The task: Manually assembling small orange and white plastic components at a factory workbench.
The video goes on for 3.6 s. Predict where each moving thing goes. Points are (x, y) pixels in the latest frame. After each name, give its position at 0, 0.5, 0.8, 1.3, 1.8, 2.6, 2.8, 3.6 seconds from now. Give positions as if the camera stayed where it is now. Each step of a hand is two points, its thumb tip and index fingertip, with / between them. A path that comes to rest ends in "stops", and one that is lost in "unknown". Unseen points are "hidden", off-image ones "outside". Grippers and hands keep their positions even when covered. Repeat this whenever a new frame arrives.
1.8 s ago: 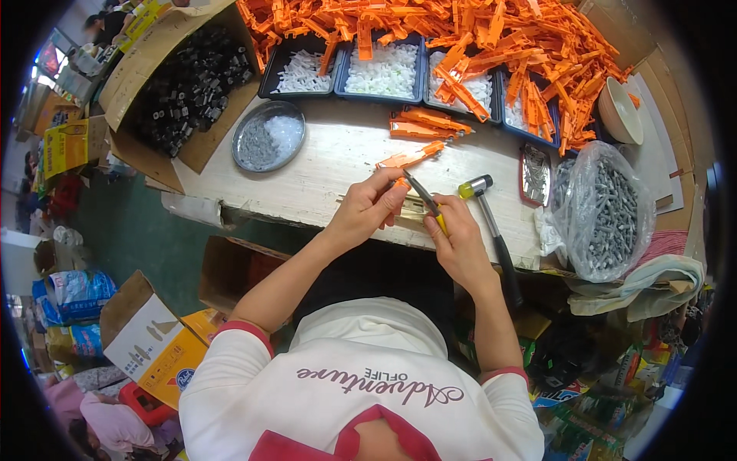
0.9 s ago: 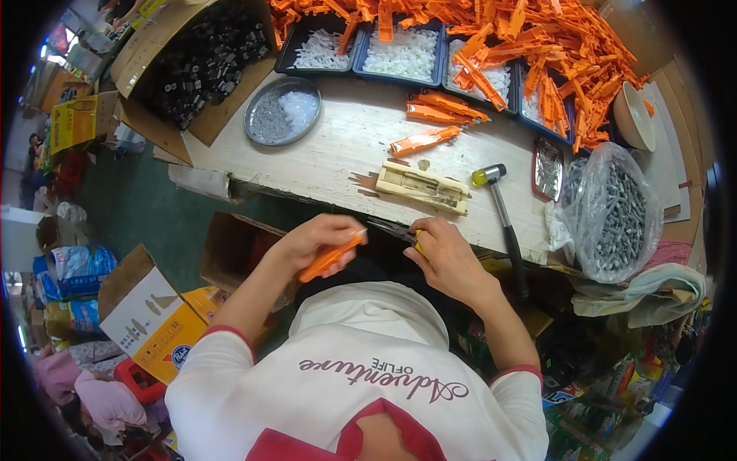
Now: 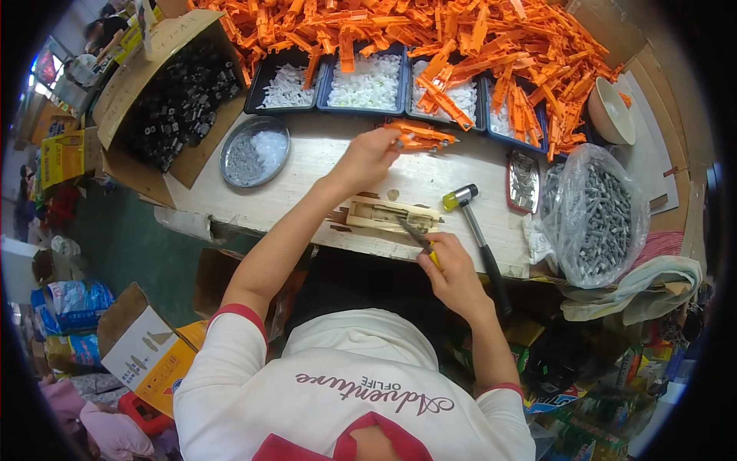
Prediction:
yellow-handled pliers: (424, 243) (416, 217) (417, 231) (396, 265) (403, 255) (426, 244) (440, 232) (419, 237)
orange plastic assembly: (408, 143) (380, 201) (380, 215) (332, 283) hidden hidden hidden hidden
orange plastic assembly: (424, 135) (424, 135) (424, 135) (424, 135) (424, 135) (396, 145) (381, 149) (377, 219)
left hand: (395, 156)/(400, 141) (390, 205)/(391, 193) (388, 219)/(393, 214) (352, 258)/(360, 266) (319, 228)/(318, 216) (406, 152)/(409, 140) (386, 165)/(392, 144) (387, 222)/(390, 216)
right hand: (421, 258)/(428, 251) (414, 233)/(418, 225) (415, 248)/(423, 240) (402, 280)/(412, 271) (406, 272)/(421, 269) (425, 260)/(435, 257) (434, 246)/(442, 242) (416, 253)/(422, 243)

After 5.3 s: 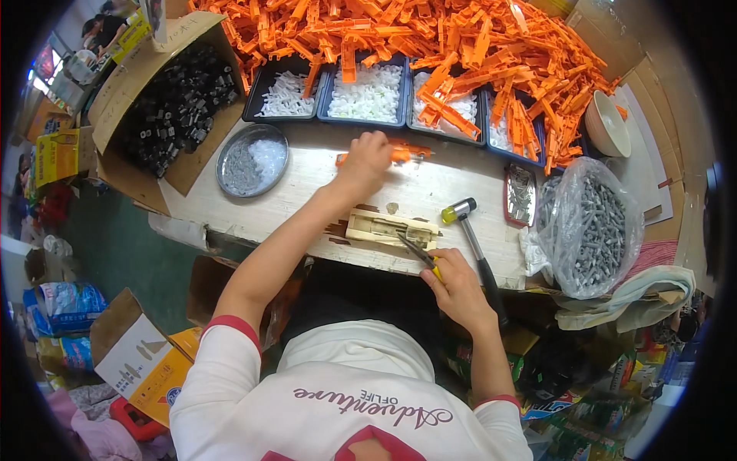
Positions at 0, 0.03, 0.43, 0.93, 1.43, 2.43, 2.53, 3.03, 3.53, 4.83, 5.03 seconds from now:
yellow-handled pliers: (427, 259) (428, 257) (420, 238) (408, 255) (382, 285) (430, 254) (430, 248) (401, 242) (394, 261) (388, 290) (391, 283)
orange plastic assembly: (372, 157) (381, 153) (361, 242) (376, 241) (320, 305) hidden hidden hidden hidden hidden hidden
orange plastic assembly: (403, 146) (403, 146) (403, 146) (403, 146) (403, 146) (368, 157) (351, 168) (356, 230) (325, 281) hidden hidden
brown cardboard box of orange assemblies: (230, 300) (230, 300) (230, 300) (230, 300) (230, 300) (230, 300) (230, 300) (230, 300) (230, 300) (248, 305) (250, 306)
left hand: (386, 164)/(392, 157) (381, 162)/(388, 153) (377, 218)/(385, 200) (382, 237)/(386, 227) (345, 272)/(354, 282) (389, 155)/(394, 144) (363, 150)/(369, 140) (376, 225)/(378, 212) (368, 242)/(375, 248) (309, 331)/(307, 323) (308, 327)/(308, 323)
right hand: (424, 274)/(433, 268) (424, 273)/(432, 267) (418, 250)/(423, 242) (409, 268)/(418, 260) (390, 298)/(402, 289) (427, 271)/(435, 264) (425, 264)/(432, 256) (402, 255)/(410, 246) (399, 274)/(410, 265) (432, 278)/(440, 277) (437, 270)/(446, 269)

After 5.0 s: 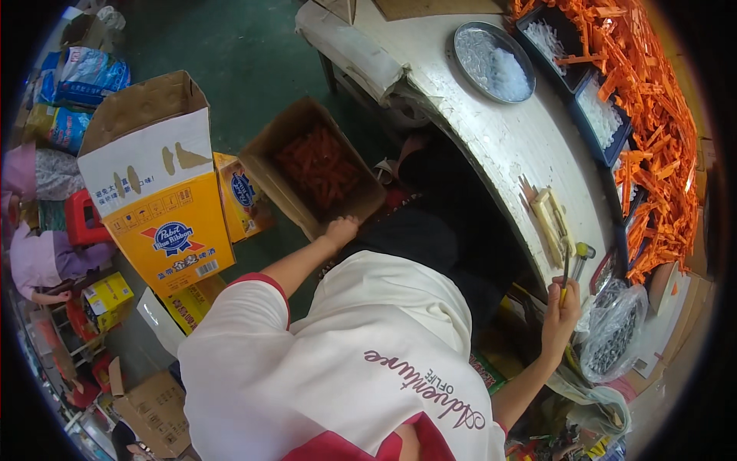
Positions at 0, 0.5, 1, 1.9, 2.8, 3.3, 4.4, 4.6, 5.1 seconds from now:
yellow-handled pliers: (564, 280) (590, 301) hidden hidden hidden (584, 305) stops
brown cardboard box of orange assemblies: (312, 169) (307, 154) (354, 159) stops
orange plastic housing: hidden hidden hidden hidden (607, 142) (580, 224) (549, 228) stops
small square metal piece: hidden hidden hidden hidden hidden hidden (479, 26) (454, 32) (424, 52)
left hand: (352, 227)/(352, 223) (334, 204)/(337, 200) (389, 82)/(390, 78) outside (470, 15)/(475, 2) outside (468, 24)/(482, 30) (448, 32)/(452, 25) (418, 57)/(422, 45)
right hand: (558, 285)/(557, 287) (586, 295)/(580, 311) (590, 286)/(594, 289) (563, 64)/(571, 64) (611, 160)/(618, 143) (577, 243)/(586, 222) (519, 230)/(543, 201) stops

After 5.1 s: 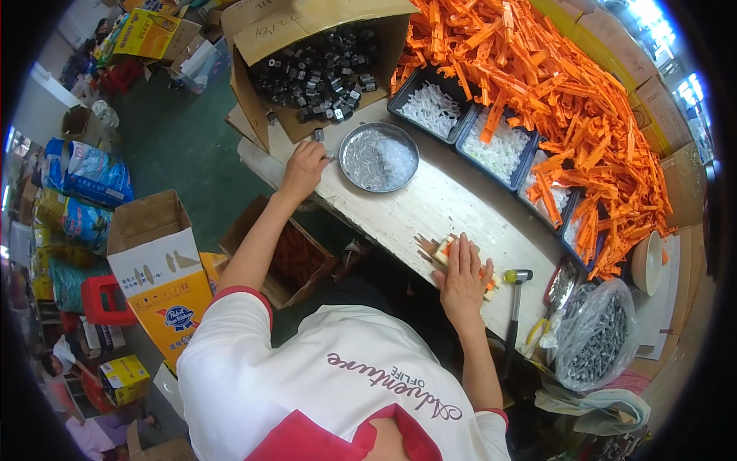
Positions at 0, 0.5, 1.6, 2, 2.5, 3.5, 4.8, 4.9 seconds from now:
orange plastic housing: (468, 266) (471, 263) (491, 272) (491, 271) (490, 270) hidden (499, 275) (499, 275)
small square metal piece: (328, 158) (336, 157) (449, 251) stops
left hand: (324, 163)/(324, 153) (334, 166)/(335, 152) (439, 256)/(452, 250) (446, 250)/(447, 245) (446, 246)/(448, 245) (445, 253)/(450, 245) (491, 155)/(490, 147) (492, 152)/(492, 146)
right hand: (438, 274)/(457, 242) (458, 278)/(472, 252) (472, 283)/(480, 265) stops

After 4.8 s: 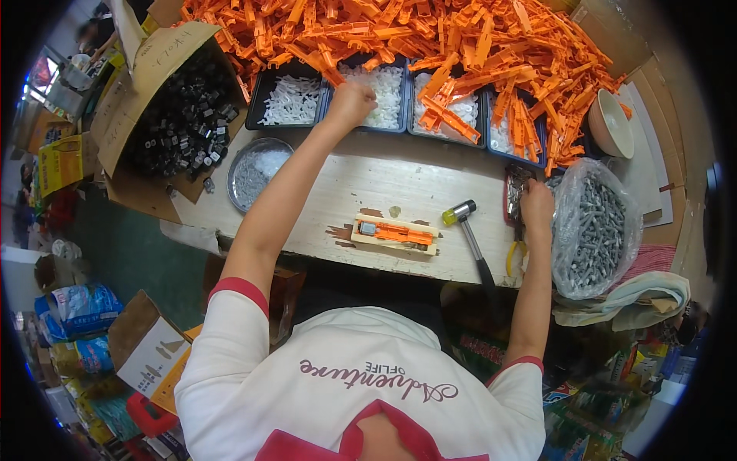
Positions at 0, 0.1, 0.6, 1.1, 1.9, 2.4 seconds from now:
small white plastic part: hidden hidden (363, 98) (387, 161) (402, 232) (396, 224)
small metal spring: hidden hidden hidden (502, 188) (409, 229) (398, 219)
left hand: (376, 107)/(372, 99) (374, 103)/(372, 98) (369, 99)/(368, 94) (380, 157)/(386, 145) (403, 240)/(410, 213) (397, 237)/(404, 214)
right hand: (528, 191)/(529, 189) (528, 192)/(527, 190) (530, 191)/(526, 185) (505, 194)/(505, 189) (419, 230)/(415, 224) (413, 227)/(407, 221)

